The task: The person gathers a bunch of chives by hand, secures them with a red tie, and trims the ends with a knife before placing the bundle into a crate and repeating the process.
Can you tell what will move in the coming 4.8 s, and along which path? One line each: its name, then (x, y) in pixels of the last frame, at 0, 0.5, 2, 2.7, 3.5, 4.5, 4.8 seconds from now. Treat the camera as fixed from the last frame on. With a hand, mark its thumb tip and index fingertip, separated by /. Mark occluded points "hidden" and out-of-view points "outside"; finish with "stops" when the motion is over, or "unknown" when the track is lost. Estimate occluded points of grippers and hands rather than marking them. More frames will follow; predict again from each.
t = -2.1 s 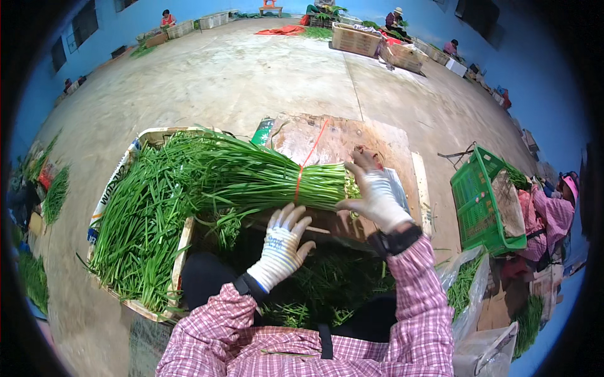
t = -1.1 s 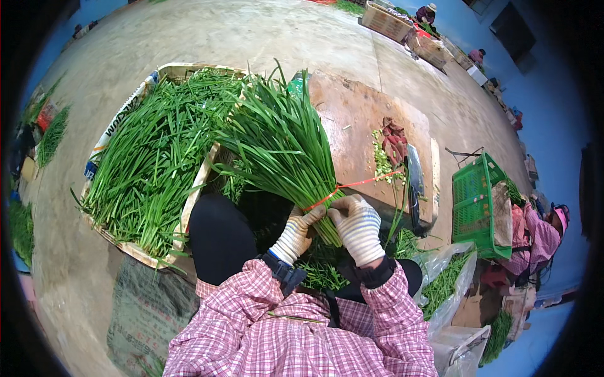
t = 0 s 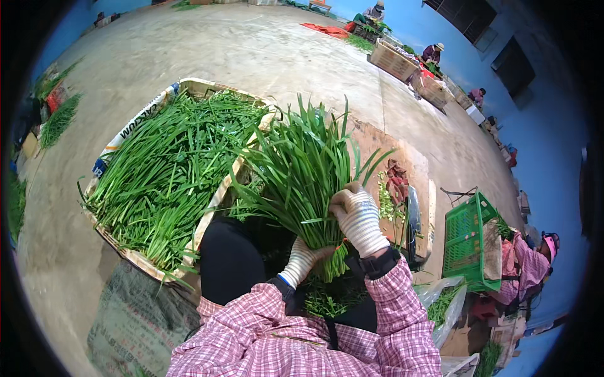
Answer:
chive bundle tied with red string: (311, 196) (310, 194) (139, 199) (303, 138) (477, 318) (433, 374) (416, 363)
left hand: (333, 246)/(320, 223) (300, 230)/(309, 223) (137, 201)/(148, 197) (305, 166)/(334, 152) (435, 350)/(434, 349) (459, 362)/(454, 358) (462, 355)/(456, 352)
right hand: (333, 204)/(335, 196) (346, 224)/(350, 222) (335, 246)/(330, 241) (325, 221)/(326, 194) (466, 340)/(482, 344) outside outside/(421, 367)

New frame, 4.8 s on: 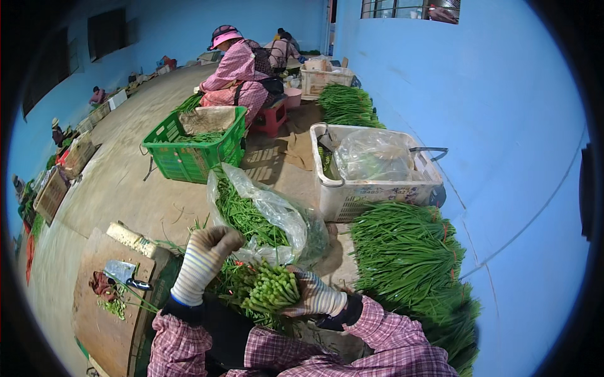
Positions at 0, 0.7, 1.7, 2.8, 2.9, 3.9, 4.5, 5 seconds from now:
chive bundle tied with red string: (260, 286) (256, 299) (420, 280) (411, 297) (401, 288) hidden hidden hidden
red string tie: hidden hidden hidden hidden hidden (229, 271) (145, 332) (148, 325)
left hand: (239, 235)/(241, 237) (231, 277)/(239, 256) (265, 252)/(258, 233) (154, 277)/(148, 259) (144, 281)/(141, 267) (152, 323)/(150, 316) (102, 299)/(105, 299) (98, 291)/(100, 291)
right hand: (289, 294)/(274, 266) (285, 327)/(269, 281) (460, 273)/(451, 268) (431, 276)/(440, 267) (405, 268)/(406, 261) (234, 276)/(233, 277) (156, 286)/(145, 271) (140, 268)/(137, 257)

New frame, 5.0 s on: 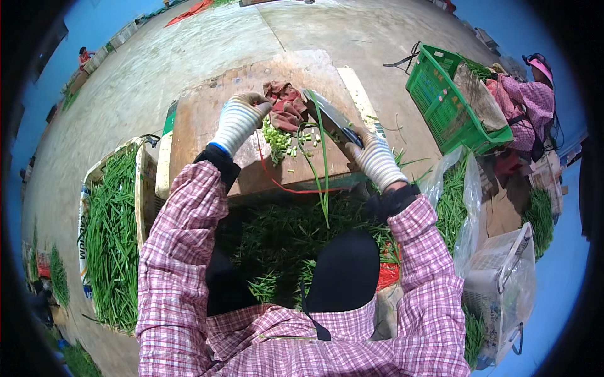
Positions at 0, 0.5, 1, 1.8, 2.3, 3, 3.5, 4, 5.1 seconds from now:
cleaver with black handle: (332, 118) (343, 110) (303, 113) (247, 114) (342, 110) (328, 106) stops
reddish cloth rag: (285, 106) (284, 108) (277, 271) (304, 303) (313, 252) (361, 144) (348, 147) (335, 150) (335, 150)
red string tie: (281, 187) (295, 193) (230, 313) (257, 338) (264, 305) (312, 171) (289, 159) (236, 151) (227, 172)
left hand: (270, 103)/(269, 104) (277, 109)/(273, 104) (262, 278)/(263, 273) (290, 307)/(293, 296) (303, 250)/(316, 242) (280, 146)/(282, 129) (240, 143)/(247, 132) (233, 152)/(235, 143) (224, 174)/(224, 173)
right hand: (346, 142)/(351, 127) (359, 134)/(362, 123) (331, 142)/(330, 133) (271, 130)/(270, 121) (357, 138)/(363, 125) (372, 131)/(365, 109) (316, 132)/(317, 113) (240, 151)/(245, 146) (231, 172)/(235, 167)

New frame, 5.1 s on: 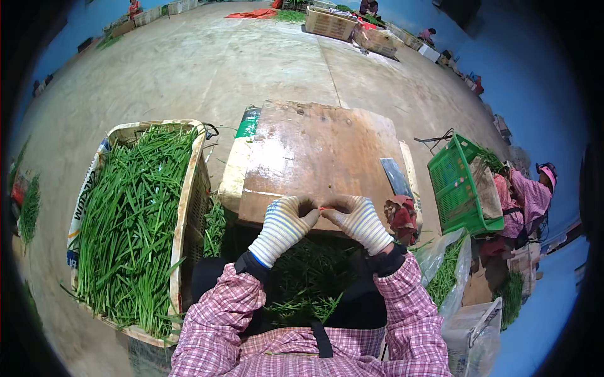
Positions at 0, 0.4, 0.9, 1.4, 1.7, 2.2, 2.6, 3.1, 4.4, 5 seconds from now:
red string tie: (322, 208) (307, 232) (309, 215) (306, 203) (337, 157) (304, 194) stops
left hand: (317, 209)/(313, 207) (309, 234)/(302, 228) (303, 214)/(301, 214) (288, 190)/(286, 191) (288, 147)/(285, 144) (190, 221)/(187, 209) (121, 322)/(112, 316) (124, 313)/(105, 313) (121, 318)/(108, 312) (115, 314)/(100, 318)
right hand: (325, 210)/(325, 205) (314, 229)/(313, 224) (325, 206)/(322, 202) (334, 207)/(329, 211) (384, 166)/(380, 162) (322, 169)/(317, 162) (149, 278)/(135, 276) (118, 288)/(80, 278) (124, 287)/(94, 278) (99, 256)/(80, 243)

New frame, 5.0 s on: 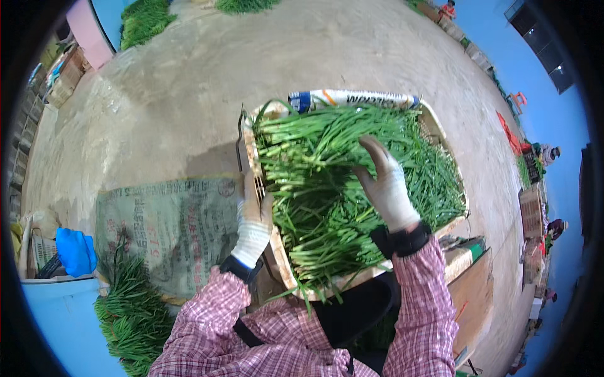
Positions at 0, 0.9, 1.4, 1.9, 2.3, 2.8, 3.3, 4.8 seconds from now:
loose bunch of chives: hidden (337, 147) (345, 154) (382, 189) (383, 215) (343, 173) (352, 161) (398, 160)
left hand: (270, 191)/(251, 169) (311, 138)/(280, 118) (315, 149)/(307, 132) (338, 215)/(347, 169) (341, 228)/(350, 190) (335, 174)/(326, 185) (331, 152)/(326, 152) (361, 265)/(387, 247)
right hand: (355, 168)/(362, 137) (356, 223)/(354, 214) (336, 178)/(323, 183) (347, 244)/(349, 219) (339, 253)/(342, 236) (379, 233)/(389, 221) (345, 225)/(352, 199) (430, 143)/(446, 125)

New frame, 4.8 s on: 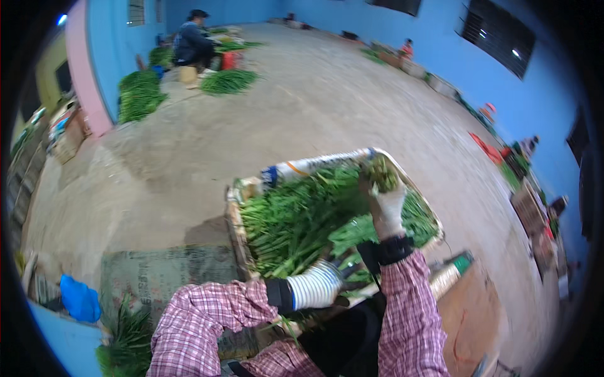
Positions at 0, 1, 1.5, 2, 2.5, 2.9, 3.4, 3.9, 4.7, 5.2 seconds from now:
loose bunch of chives: (349, 203) (445, 259) (438, 276) (473, 305) (417, 369) (446, 333) (521, 303) (498, 293) (431, 295) (411, 311)
left hand: (338, 296)/(359, 278) (467, 232)/(460, 215) (454, 231)/(451, 224) (423, 357)/(426, 345) (425, 352)/(434, 356) (445, 360)/(451, 352) (494, 344)/(522, 310) (459, 340)/(479, 315) (454, 310)/(456, 305) (424, 328)/(430, 317)
right hand: (367, 181)/(379, 162) (480, 252)/(483, 243) (477, 277)/(475, 268) (514, 318)/(519, 310) outside outside/(442, 376) (511, 328)/(517, 307) (481, 319)/(486, 301) outside (414, 373)/(412, 370)

